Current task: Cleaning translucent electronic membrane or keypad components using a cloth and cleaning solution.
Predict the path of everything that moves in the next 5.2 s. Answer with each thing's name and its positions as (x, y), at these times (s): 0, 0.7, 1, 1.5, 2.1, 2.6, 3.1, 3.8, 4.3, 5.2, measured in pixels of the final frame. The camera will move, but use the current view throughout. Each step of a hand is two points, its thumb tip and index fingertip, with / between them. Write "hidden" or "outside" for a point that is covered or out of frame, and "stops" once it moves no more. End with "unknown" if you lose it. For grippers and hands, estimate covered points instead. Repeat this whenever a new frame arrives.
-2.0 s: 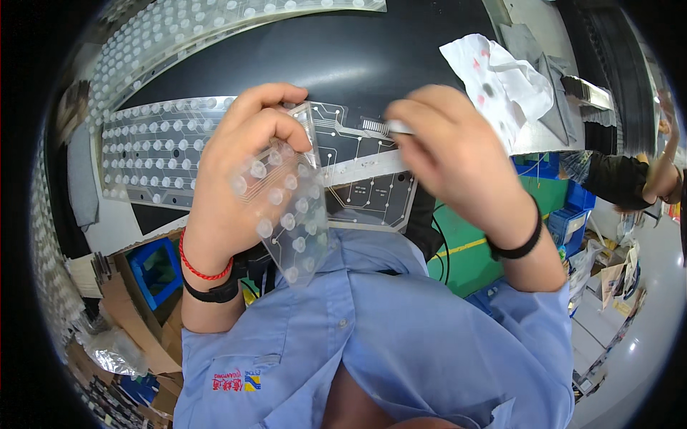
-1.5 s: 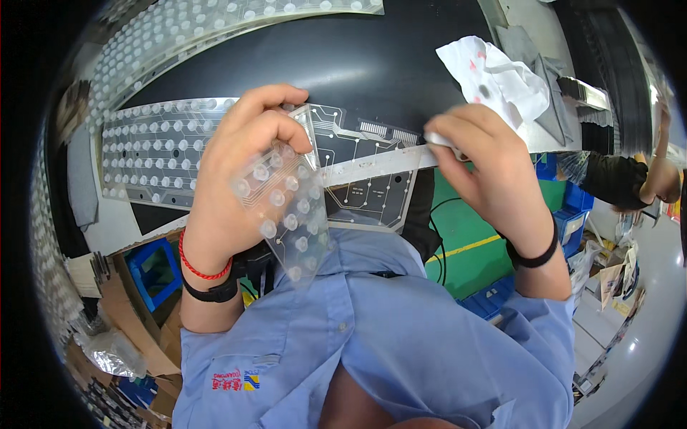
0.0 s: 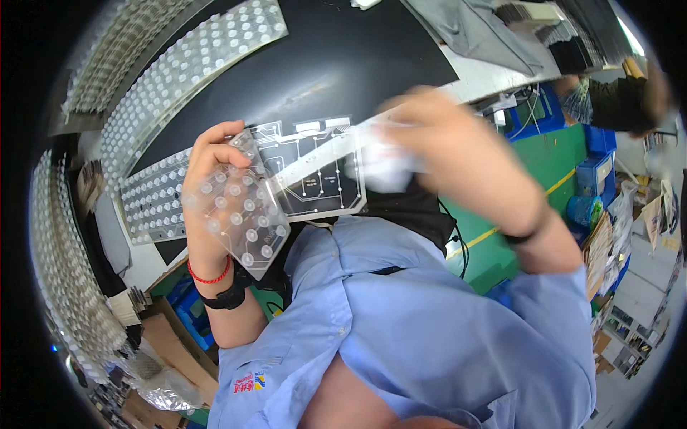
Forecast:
translucent keyboard membrane: (231, 188) (233, 184) (239, 184) (216, 182) (199, 184) (277, 114) (179, 43) outside outside outside
stained white cloth: (384, 159) (466, 44) (392, 47) stops
left hand: (243, 166)/(244, 164) (250, 162)/(248, 161) (242, 172)/(245, 152) (215, 209)/(209, 204) (152, 247)/(139, 241) (146, 236)/(124, 226) (149, 259)/(132, 262) (161, 257)/(146, 262) (160, 256)/(147, 261) (164, 254)/(152, 256)
right hand: (414, 155)/(394, 140) (505, 38)/(487, 17) (397, 137)/(404, 143) (356, 180)/(356, 116) (386, 116)/(382, 114) (440, 88)/(430, 77) outside unknown

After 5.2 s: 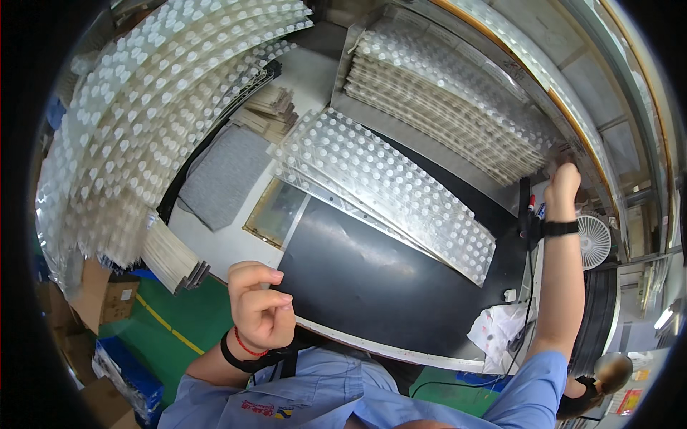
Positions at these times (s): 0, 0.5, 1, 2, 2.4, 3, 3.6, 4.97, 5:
translucent keyboard membrane: (464, 84) (461, 84) (454, 76) (462, 84) (460, 84) (458, 87) (468, 85) (498, 125) (498, 125)
left hand: (284, 298)/(283, 295) (286, 295)/(289, 293) (288, 299)/(291, 299) (282, 290)/(283, 290) (278, 287)/(280, 285) (278, 287)/(280, 286) (279, 291)/(283, 291) (411, 333)/(434, 316) (427, 337)/(448, 321)
right hand: (567, 152)/(560, 150) (447, 90)/(461, 71) (435, 77)/(462, 62) (560, 152)/(552, 151) (538, 139)/(550, 131) (532, 133)/(548, 135) (448, 92)/(467, 71) (489, 333)/(501, 328) (491, 334)/(501, 330)

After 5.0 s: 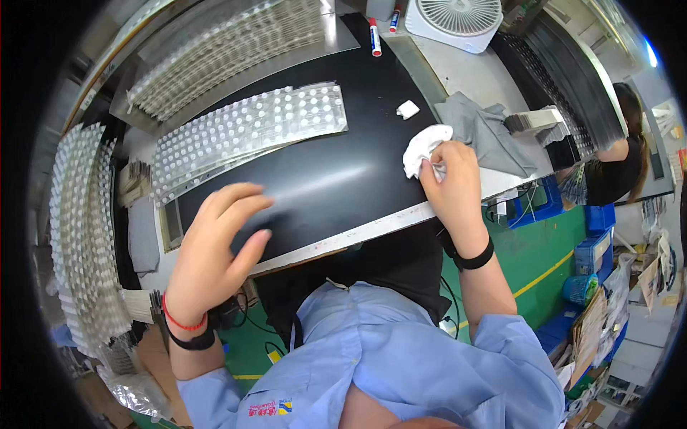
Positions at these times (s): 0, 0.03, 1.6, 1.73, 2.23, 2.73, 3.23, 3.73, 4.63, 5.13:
stained white cloth: (426, 149) (430, 152) (504, 232) (465, 245) (506, 246) (482, 220) (515, 228) (474, 233) (492, 258) (433, 94)
small white eraser block: (407, 109) (407, 109) (453, 223) (465, 236) (474, 228) (478, 220) (481, 220) (471, 208) (351, 301) (268, 264)
left hand: (258, 231)/(267, 200) (273, 224)/(284, 194) (446, 196)/(439, 213) (469, 211)/(458, 227) (472, 208)/(465, 224) (468, 211)/(475, 212) (474, 233)/(473, 191) (456, 208)/(465, 190) (334, 312)/(350, 255) (259, 275)/(256, 221)
right hand: (427, 164)/(434, 149) (430, 164)/(435, 151) (514, 257)/(511, 242) (484, 270)/(481, 258) (520, 269)/(519, 252) (499, 243)/(504, 220) (530, 244)/(533, 225) (498, 242)/(497, 231) (496, 239)/(484, 233) (432, 245)/(442, 227)

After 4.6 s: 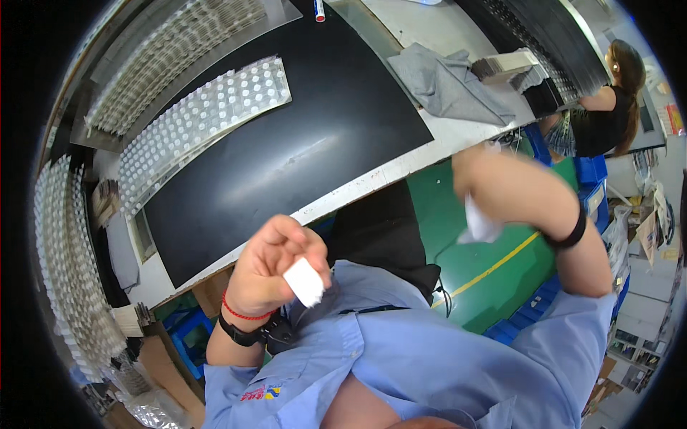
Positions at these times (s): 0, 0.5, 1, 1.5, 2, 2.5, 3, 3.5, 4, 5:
stained white cloth: (479, 220) (392, 51) stops
small white eraser block: (305, 282) (213, 250) (290, 229) (346, 211) (451, 114) (431, 102) (418, 115) (396, 96) (395, 97) (402, 105)
translucent keyboard membrane: (195, 118) (195, 118) (195, 118) (195, 118) (195, 118) (195, 118) (195, 118) (195, 118) (165, 100) (260, 199)
left hand: (288, 296)/(299, 230) (211, 264)/(205, 208) (290, 243)/(272, 193) (347, 235)/(332, 170) (435, 254)/(426, 226) (384, 249)/(381, 230) (427, 284)/(425, 228) (189, 148)/(186, 120) (132, 142)/(134, 128) (317, 244)/(314, 215)
right hand: (479, 198)/(465, 192) (415, 212)/(424, 191) (406, 212)/(404, 204) (343, 219)/(331, 176) (464, 127)/(480, 83) (446, 104)/(421, 72) (435, 116)/(418, 82) (410, 93)/(399, 79) (407, 93)/(394, 75) (413, 103)/(399, 79)

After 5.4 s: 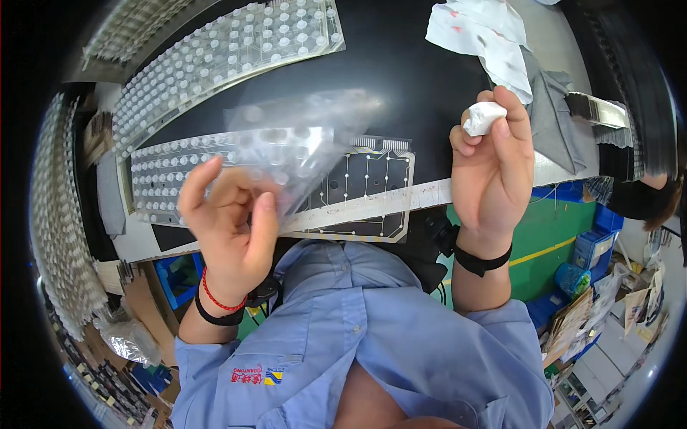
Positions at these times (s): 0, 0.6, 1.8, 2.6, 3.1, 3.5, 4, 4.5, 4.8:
stained white cloth: (481, 34) (481, 34) (481, 34) (481, 34) (481, 34) (466, 26) (366, 78) (500, 73) (446, 118)
small white eraser block: (483, 118) (352, 142) (411, 164) (439, 180) (482, 138) (401, 20) stops
translucent keyboard membrane: (268, 180) (253, 184) (250, 185) (258, 188) (257, 188) (250, 181) (255, 186) stops
left hand: (266, 203)/(245, 166) (263, 193)/(246, 162) (265, 189)/(262, 164) (256, 188)/(252, 161) (259, 194)/(260, 168) (256, 189)/(260, 167) (252, 186)/(257, 163) (253, 185)/(258, 160) (247, 187)/(255, 161)
right hand: (502, 125)/(495, 83) (361, 157)/(348, 138) (424, 178)/(411, 157) (446, 198)/(436, 172) (492, 148)/(494, 128) (453, 6)/outside (418, 111)/(390, 91) (525, 81)/(520, 68) (505, 136)/(499, 91)

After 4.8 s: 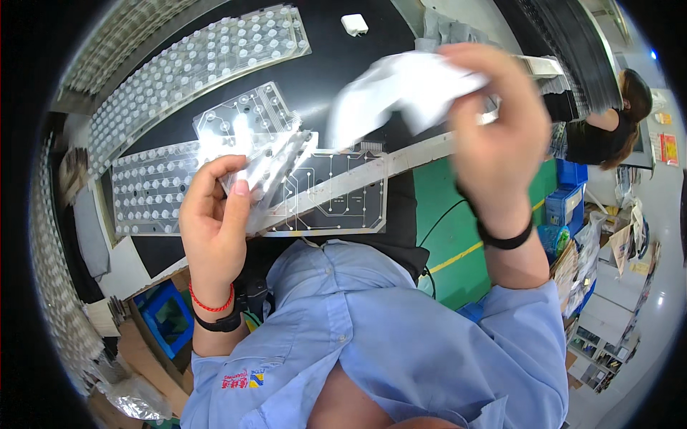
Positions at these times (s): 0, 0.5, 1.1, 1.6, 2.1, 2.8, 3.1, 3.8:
stained white cloth: (406, 91) (468, 137) (442, 60) stops
translucent keyboard membrane: (245, 186) (246, 186) (248, 184) (279, 180) (191, 68) hidden hidden hidden
translucent keyboard membrane: (188, 66) (188, 66) (188, 66) (188, 66) (188, 66) (188, 66) (188, 66) (177, 87)
left hand: (238, 183)/(241, 161) (235, 184)/(240, 162) (207, 191)/(210, 161) (212, 253)/(141, 201) (158, 283)/(122, 271) (166, 256)/(143, 250) (172, 249)/(154, 244) (169, 246)/(162, 240)
right hand: (456, 86)/(445, 52) (502, 142)/(485, 123) (489, 95)/(485, 95) (396, 198)/(375, 184) (445, 33)/(423, 15) unknown

